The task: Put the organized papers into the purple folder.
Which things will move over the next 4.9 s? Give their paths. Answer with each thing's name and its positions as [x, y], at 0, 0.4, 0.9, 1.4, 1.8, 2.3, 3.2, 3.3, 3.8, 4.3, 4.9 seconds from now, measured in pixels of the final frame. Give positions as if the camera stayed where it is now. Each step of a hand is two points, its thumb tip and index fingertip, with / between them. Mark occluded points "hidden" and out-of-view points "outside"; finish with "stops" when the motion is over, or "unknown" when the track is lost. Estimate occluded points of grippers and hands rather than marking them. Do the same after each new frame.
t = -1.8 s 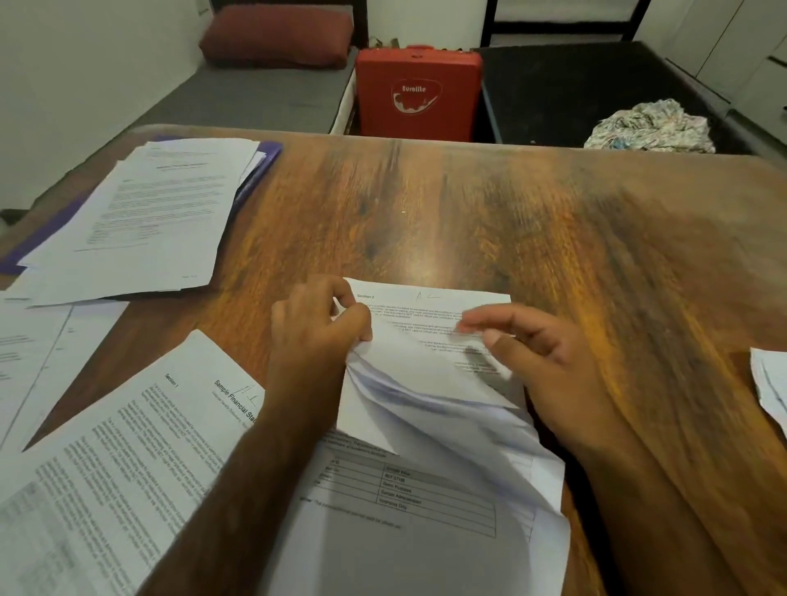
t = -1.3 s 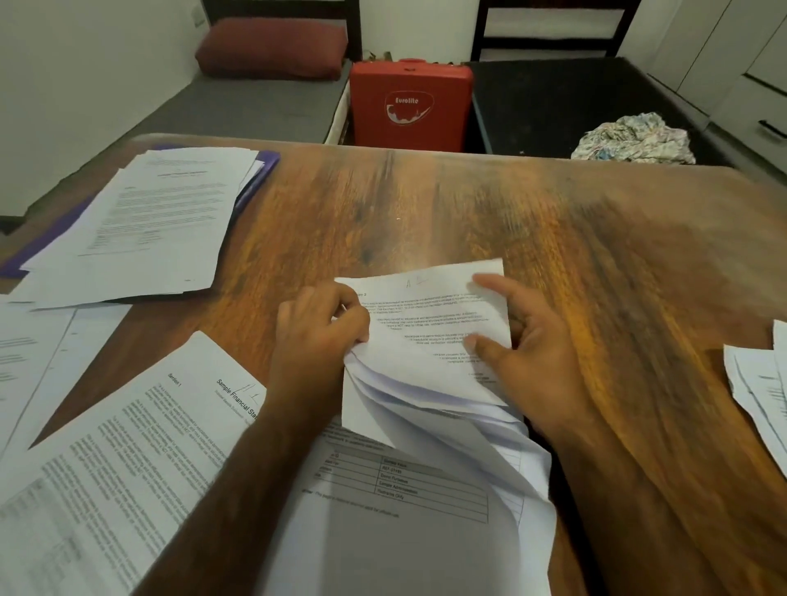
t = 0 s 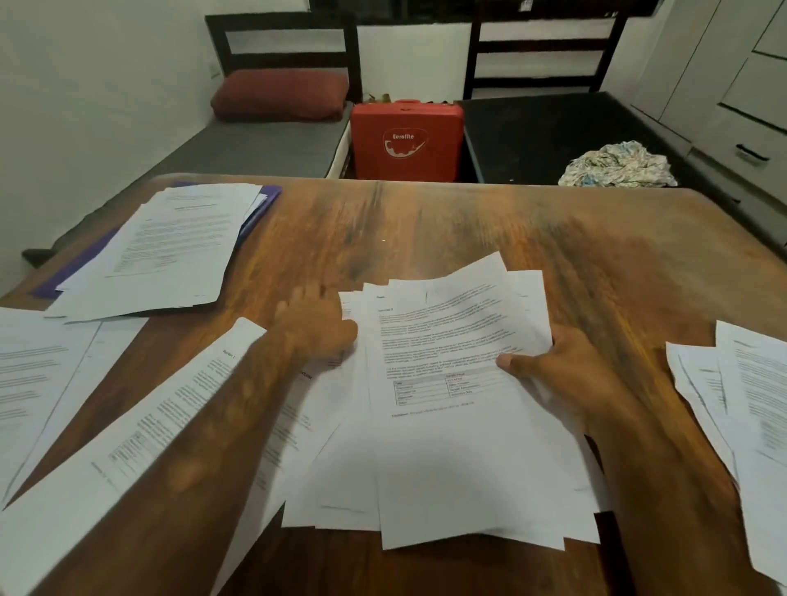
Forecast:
Sample Financial Statement paper stack: [154, 449] [154, 449] [154, 449] [154, 449] [185, 513] [137, 462] [261, 473] [260, 480] [266, 483] stops
printed white sheet: [338, 424] [358, 374] [349, 268] [363, 283] [375, 363] [405, 356] hidden hidden hidden hidden hidden
printed white sheet: [461, 406] [507, 391] [513, 432] [513, 432] [513, 432] [513, 432] [513, 432] [513, 432] [513, 432] [521, 390] [503, 379]
left hand: [348, 324]/[335, 294] [347, 289]/[341, 280] [301, 184]/[262, 142] [230, 229]/[208, 223] [232, 386]/[200, 360] [148, 314]/[160, 291] [266, 353]/[207, 318] [256, 363]/[192, 320] [411, 337]/[385, 324] [462, 309]/[437, 295] [468, 309]/[463, 270]
right hand: [497, 363]/[499, 341] [533, 346]/[546, 328] [402, 234]/[468, 206] [409, 266]/[403, 254] [419, 342]/[414, 329] [433, 362]/[426, 343] [388, 356]/[385, 401] [399, 364]/[398, 399] [437, 347]/[430, 358] [498, 347]/[511, 337] [500, 346]/[515, 329]

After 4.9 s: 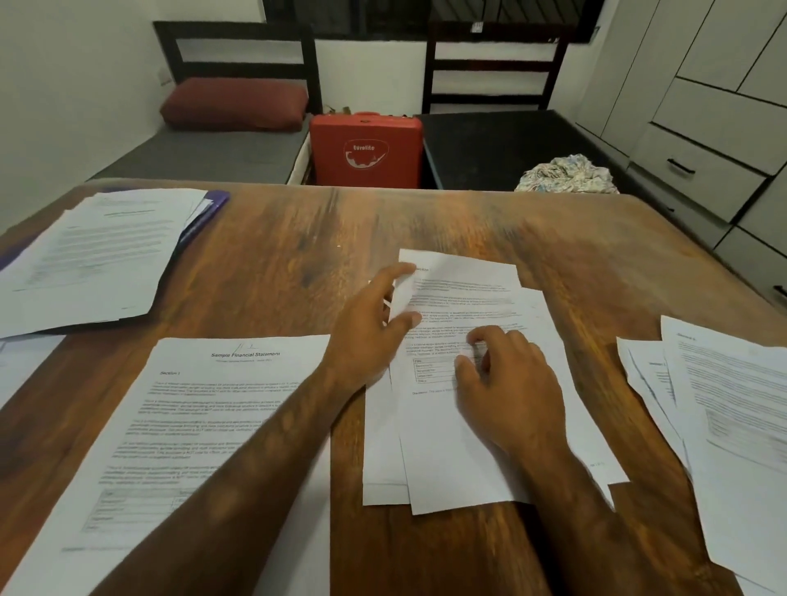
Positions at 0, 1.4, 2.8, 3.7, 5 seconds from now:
Sample Financial Statement paper stack: [191, 461] [206, 477] [220, 465] [195, 301] [177, 450]
printed white sheet: [455, 381] [357, 446] hidden hidden hidden
left hand: [423, 312]/[417, 272] [176, 370]/[161, 355] [148, 367]/[89, 342] [55, 329]/[58, 316] [322, 361]/[310, 374]
right hand: [458, 348]/[472, 331] [413, 362]/[419, 337] [257, 379]/[246, 359] [253, 323]/[258, 297] [367, 355]/[383, 395]

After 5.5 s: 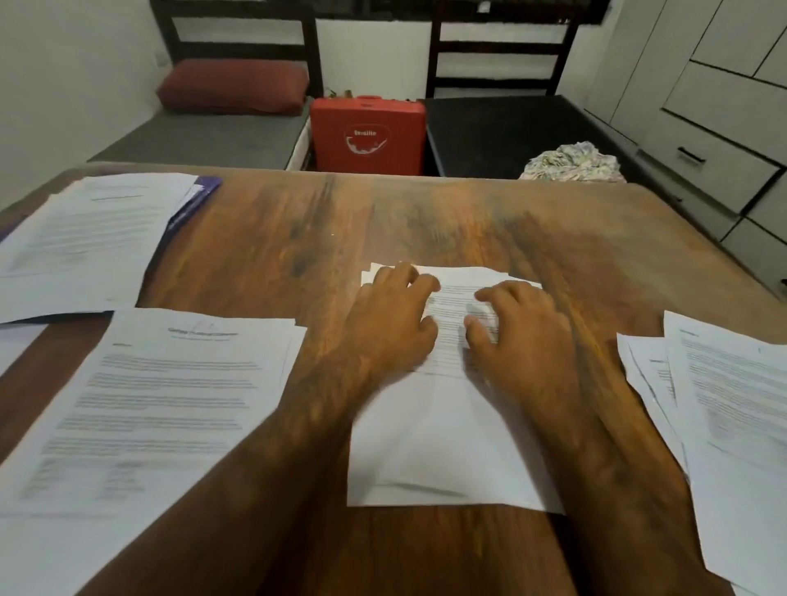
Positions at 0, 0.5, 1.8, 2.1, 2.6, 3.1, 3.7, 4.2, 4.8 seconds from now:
Sample Financial Statement paper stack: [154, 436] [154, 436] [154, 436] [159, 474] [161, 446] outside [169, 444] [142, 445] [142, 445]
printed white sheet: [453, 381] [454, 387] [395, 365] [364, 408] [314, 452] [322, 424] hidden hidden hidden
printed white sheet: hidden hidden hidden [504, 374] [504, 374] [504, 374] [504, 374] [504, 374] [447, 383]
left hand: [432, 313]/[432, 286] [418, 305]/[398, 284] [238, 273]/[235, 270] [125, 426]/[29, 397] [132, 464]/[34, 416] outside [61, 479]/[62, 449] [211, 394]/[187, 371] [416, 305]/[394, 289]
right hand: [469, 312]/[479, 302] [470, 320]/[483, 307] [437, 309]/[445, 287] [396, 334]/[400, 314] [346, 383]/[351, 358] [353, 366]/[361, 342] [226, 377]/[229, 396] [277, 370]/[292, 355] [455, 337]/[451, 333]

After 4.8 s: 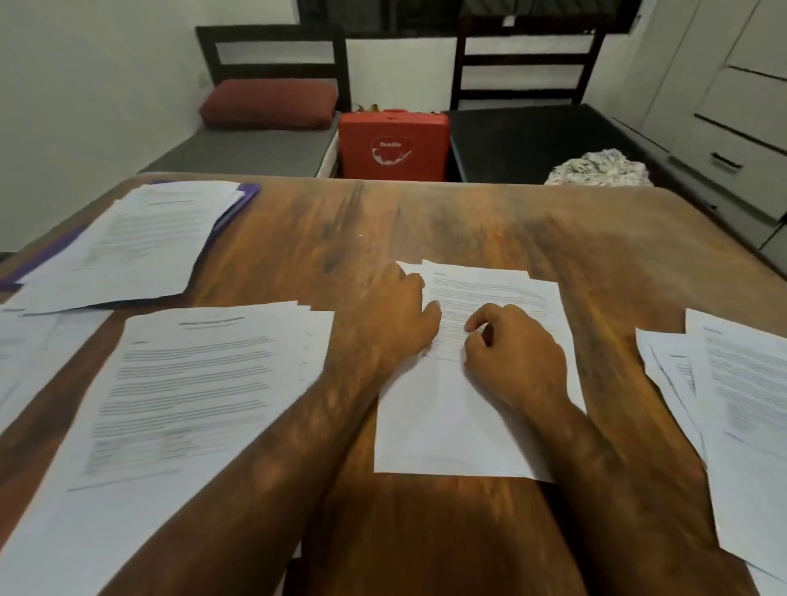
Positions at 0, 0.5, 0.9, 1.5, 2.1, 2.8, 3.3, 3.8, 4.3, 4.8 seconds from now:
Sample Financial Statement paper stack: [166, 430] [166, 430] [166, 430] [166, 430] [166, 430] [202, 444] [182, 452] [204, 454] [183, 444] [11, 377]
printed white sheet: [467, 369] [470, 368] [473, 358] [472, 368] [453, 342] [381, 384] [325, 427] [324, 424] [318, 429] [273, 397]
left hand: [438, 297]/[417, 284] [438, 295]/[426, 277] [445, 303]/[451, 263] [429, 325]/[437, 320] [406, 290]/[407, 264] [163, 374]/[93, 365] [190, 434]/[137, 400] [185, 424]/[150, 404] [144, 428]/[130, 383] outside
right hand: [476, 327]/[471, 324] [472, 323]/[474, 326] [473, 326]/[472, 326] [530, 320]/[592, 275] [516, 307]/[541, 281] [424, 337]/[425, 310] [381, 378]/[382, 346] [380, 377]/[381, 345] [379, 375]/[377, 345] [339, 361]/[338, 333]

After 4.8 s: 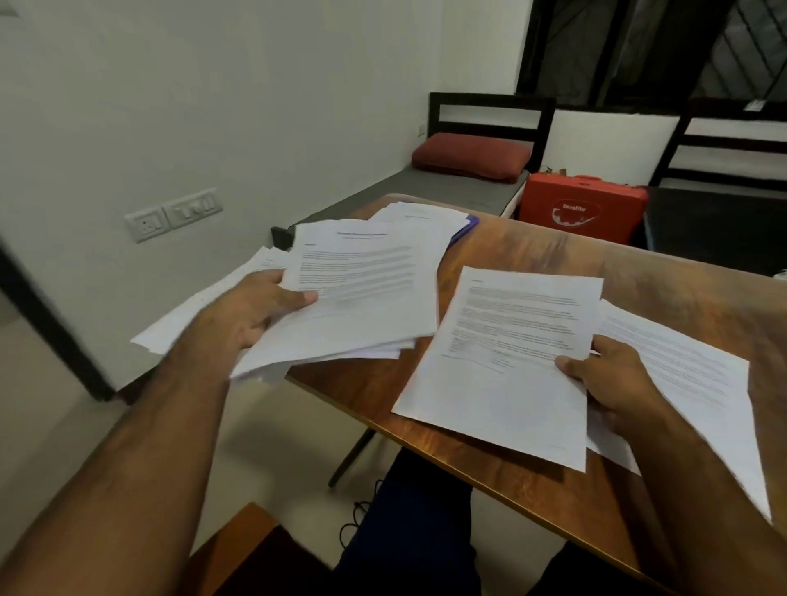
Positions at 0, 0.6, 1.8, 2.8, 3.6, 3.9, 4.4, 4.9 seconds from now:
Sample Financial Statement paper stack: [350, 295] [422, 367] [378, 362] [378, 362] [378, 362] [378, 362] [378, 362] [381, 346]
printed white sheet: [682, 399] [682, 399] [642, 411] [652, 406] [662, 398] [677, 370] [586, 348] [479, 368]
left hand: [322, 301]/[320, 280] [395, 331]/[392, 315] [628, 351]/[621, 339] [628, 350]/[623, 337] [627, 350]/[619, 327] [629, 313]/[603, 291] [533, 275]/[528, 280] [402, 357]/[351, 340]
right hand: [556, 359]/[557, 340] [512, 335]/[501, 351] [694, 351]/[709, 347] [711, 351]/[747, 324] [730, 331]/[729, 331] [775, 299]/[777, 292] [644, 322]/[643, 311] [530, 356]/[528, 342]

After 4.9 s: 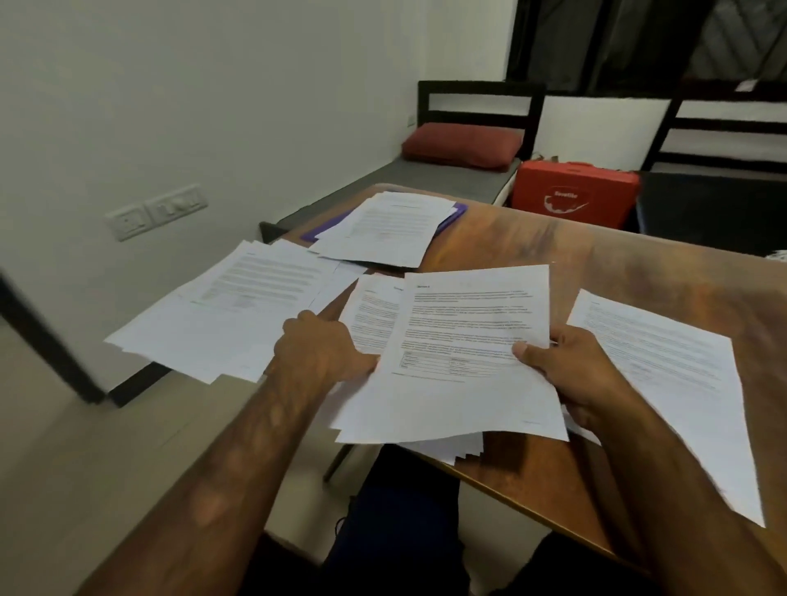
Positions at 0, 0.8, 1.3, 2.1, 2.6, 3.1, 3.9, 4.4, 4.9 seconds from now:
Sample Financial Statement paper stack: [366, 338] [370, 324] [323, 269] [416, 357] [407, 344] stops
printed white sheet: [461, 356] [440, 378] [495, 357] hidden hidden hidden hidden hidden hidden
printed white sheet: [664, 387] [664, 387] [664, 387] [664, 387] [664, 387] [664, 387] [687, 314] [644, 267] [607, 284]
left hand: [384, 348]/[332, 332] [368, 349]/[333, 314] [253, 270]/[242, 257] [356, 334]/[354, 328] [422, 321]/[405, 308] [586, 329]/[565, 329] [616, 328]/[611, 293] [536, 283]/[512, 250] [498, 291]/[487, 286]
right hand: [515, 343]/[512, 329] [495, 351]/[493, 337] [523, 335]/[529, 327] [487, 336]/[477, 348] [517, 320]/[513, 332] [625, 339]/[619, 339] [649, 348]/[650, 350] [637, 318]/[641, 313] [618, 322]/[623, 317]

